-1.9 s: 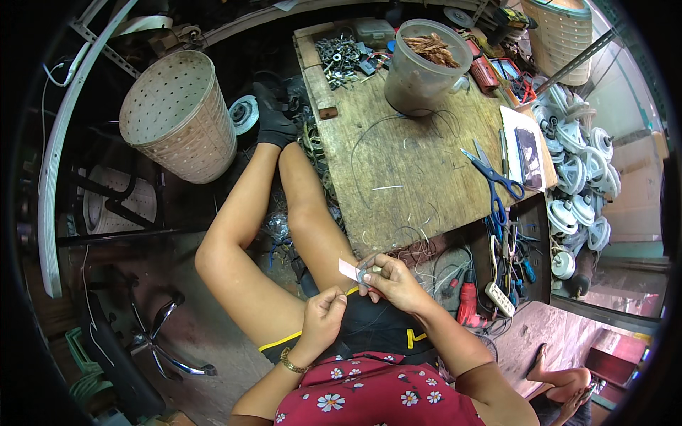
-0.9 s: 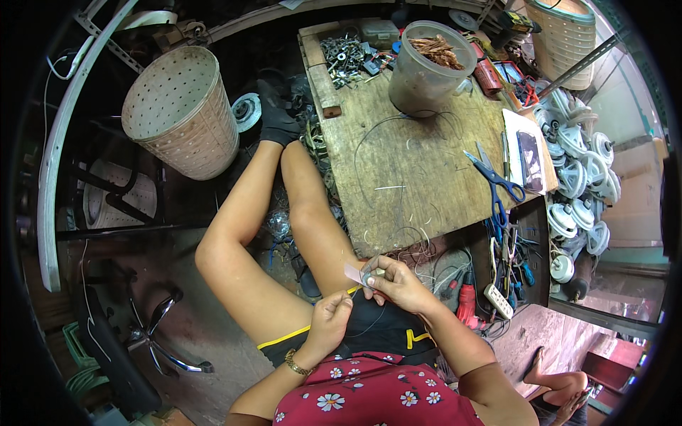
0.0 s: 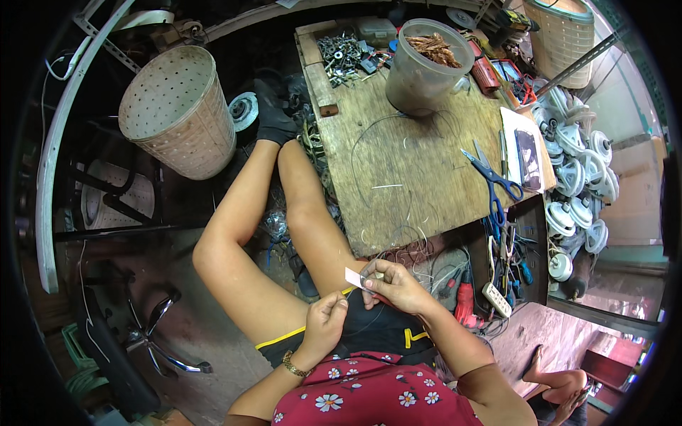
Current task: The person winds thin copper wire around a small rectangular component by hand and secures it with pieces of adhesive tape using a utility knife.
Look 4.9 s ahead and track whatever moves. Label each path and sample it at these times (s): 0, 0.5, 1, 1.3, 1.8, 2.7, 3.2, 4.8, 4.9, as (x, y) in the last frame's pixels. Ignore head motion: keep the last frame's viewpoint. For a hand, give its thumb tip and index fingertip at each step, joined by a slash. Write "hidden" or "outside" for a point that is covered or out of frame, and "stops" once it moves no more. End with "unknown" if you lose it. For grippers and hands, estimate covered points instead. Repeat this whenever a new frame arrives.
left hand: (344, 301)/(343, 313) (344, 308)/(340, 316) (345, 307)/(340, 315) (343, 312)/(337, 319) (342, 315)/(342, 321) (354, 292)/(358, 303) (355, 296)/(357, 308) (348, 303)/(343, 316) (348, 303)/(343, 316)
right hand: (365, 280)/(361, 278) (371, 273)/(368, 271) (368, 277)/(365, 273) (373, 269)/(370, 268) (372, 271)/(371, 270) (378, 275)/(375, 267) (368, 285)/(364, 282) (373, 277)/(370, 273) (373, 278)/(369, 273)

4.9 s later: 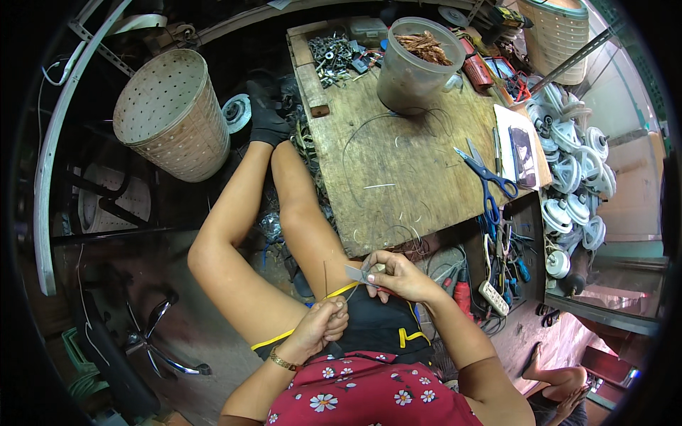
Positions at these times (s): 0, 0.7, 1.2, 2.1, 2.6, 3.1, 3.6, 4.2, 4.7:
red-handled utility knife: (375, 282) (403, 255) (399, 261) (402, 260) (403, 243) (370, 272) (371, 272) (379, 272) (378, 276)
thin dark insulated copper wire: (354, 291) (364, 289) (359, 275) (363, 270) (370, 257) (359, 270) (359, 273) stops
left hand: (342, 303)/(337, 316) (337, 315)/(330, 328) (333, 311)/(329, 301) (352, 275)/(359, 272) (351, 269)/(354, 271) (351, 272)/(348, 276) (351, 277)/(346, 281) (354, 288)/(351, 292) (352, 285)/(350, 290)
right hand: (366, 277)/(363, 273) (394, 240)/(390, 237) (375, 240)/(376, 242) (406, 216)/(397, 230) (402, 218)/(399, 209) (361, 270)/(359, 262) (363, 270)/(359, 264) (370, 265)/(369, 262) (368, 271)/(366, 263)

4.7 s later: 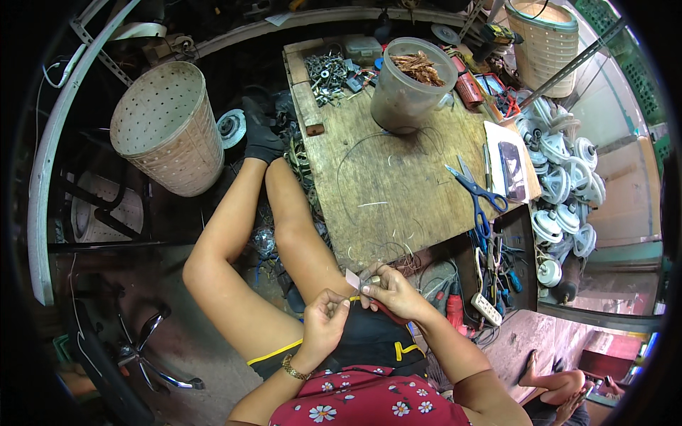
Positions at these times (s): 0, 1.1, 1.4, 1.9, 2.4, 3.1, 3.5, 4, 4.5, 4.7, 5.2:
red-handled utility knife: (373, 292) (390, 277) (393, 274) (389, 267) (379, 255) (400, 242) (430, 191) (435, 187) stops
thin dark insulated copper wire: (356, 293) (362, 291) (364, 294) (362, 288) (367, 253) (366, 242) (374, 238) (375, 233) stops
left hand: (347, 300)/(346, 305) (348, 309)/(345, 315) (351, 314)/(347, 318) (347, 318)/(344, 321) (362, 257)/(363, 254) (354, 243)/(357, 250) (361, 234)/(363, 236) (364, 237)/(370, 238) (367, 233)/(370, 235) (368, 235)/(366, 232) (372, 232)/(369, 226)
right hand: (362, 287)/(361, 279) (381, 267)/(381, 264) (384, 264)/(384, 260) (381, 261)/(380, 259) (373, 253)/(372, 246) (386, 235)/(383, 212) (417, 186)/(420, 171) (381, 230)/(383, 223) (380, 227)/(381, 224) (378, 234)/(383, 227) (376, 238)/(376, 233)

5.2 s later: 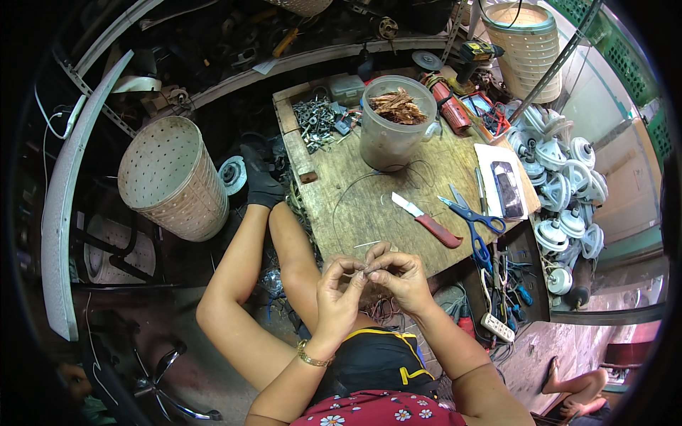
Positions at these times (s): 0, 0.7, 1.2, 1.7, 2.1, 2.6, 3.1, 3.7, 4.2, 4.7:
thin dark insulated copper wire: (365, 273) (360, 280) (316, 288) (324, 273) (348, 257) (391, 245) (386, 274) (387, 283) (385, 283) (370, 315)
left hand: (366, 272)/(363, 267) (304, 255)/(312, 261) (258, 241)/(266, 253) (269, 244)/(279, 252) (346, 273)/(336, 264) (380, 307)/(382, 310) (361, 292)/(372, 275) (380, 291)/(386, 280) (361, 286)/(363, 292) (356, 345)/(354, 353)
right hand: (369, 279)/(368, 274) (433, 250)/(424, 250) (406, 292)/(404, 283) (337, 264)/(322, 262) (352, 257)/(343, 261) (441, 201)/(429, 203) (416, 238)/(393, 238) (414, 246)/(399, 241) (429, 310)/(393, 329) (402, 233)/(389, 230)

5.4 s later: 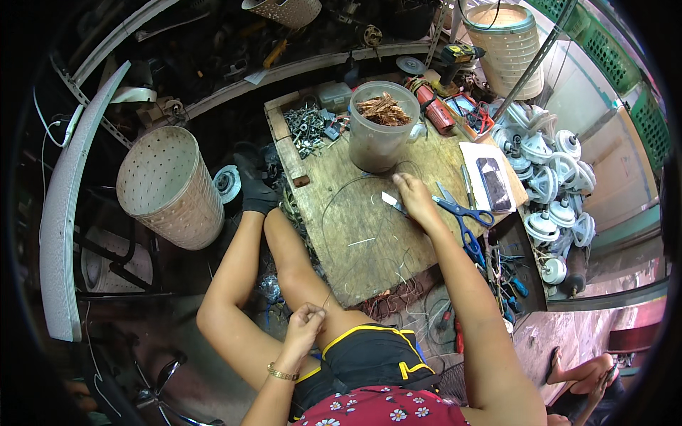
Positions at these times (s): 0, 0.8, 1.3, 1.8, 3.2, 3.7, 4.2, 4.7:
red-handled utility knife: (410, 214) (351, 303) (327, 317) (316, 327) (315, 335) (329, 316) (326, 331) (345, 308)
thin dark insulated copper wire: (325, 304) (325, 299) (317, 304) (306, 314) (308, 322) (318, 330) (319, 330) (328, 324)
left hand: (324, 312)/(324, 314) (323, 311)/(326, 310) (316, 323)/(319, 322) (307, 343)/(313, 345) (308, 358)/(306, 366) (321, 361)/(317, 373) (319, 353)/(313, 366) (331, 356)/(327, 369)
right hand: (394, 180)/(399, 179) (342, 299)/(336, 298) (321, 317)/(318, 315) (310, 327)/(308, 326) (311, 337)/(308, 336) (317, 304)/(314, 305) (319, 333)/(316, 332) (335, 298)/(334, 298)

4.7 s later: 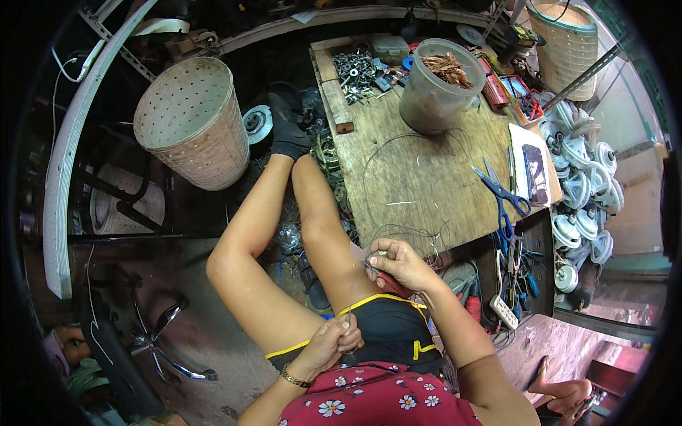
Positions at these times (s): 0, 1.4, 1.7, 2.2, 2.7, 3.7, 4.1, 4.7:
red-handled utility knife: (378, 273) (464, 197) (464, 197) (464, 197) (464, 197) (464, 197) (458, 195) (395, 258)
thin dark insulated copper wire: (355, 288) (369, 250) (373, 248) (387, 228) (398, 228) (390, 215) (411, 212) (403, 213)
left hand: (351, 323)/(344, 336) (362, 258)/(373, 263) (367, 258)/(376, 254) (364, 246)/(372, 248) (388, 277)/(386, 289) (361, 242)/(361, 241) (371, 246)/(369, 242) (363, 249)/(362, 248)
right hand: (368, 259)/(366, 259) (369, 246)/(370, 246) (378, 239)/(385, 234) (397, 207)/(398, 208) (417, 184)/(414, 188) (439, 164)/(424, 167) (452, 203)/(466, 188) (389, 252)/(385, 241)

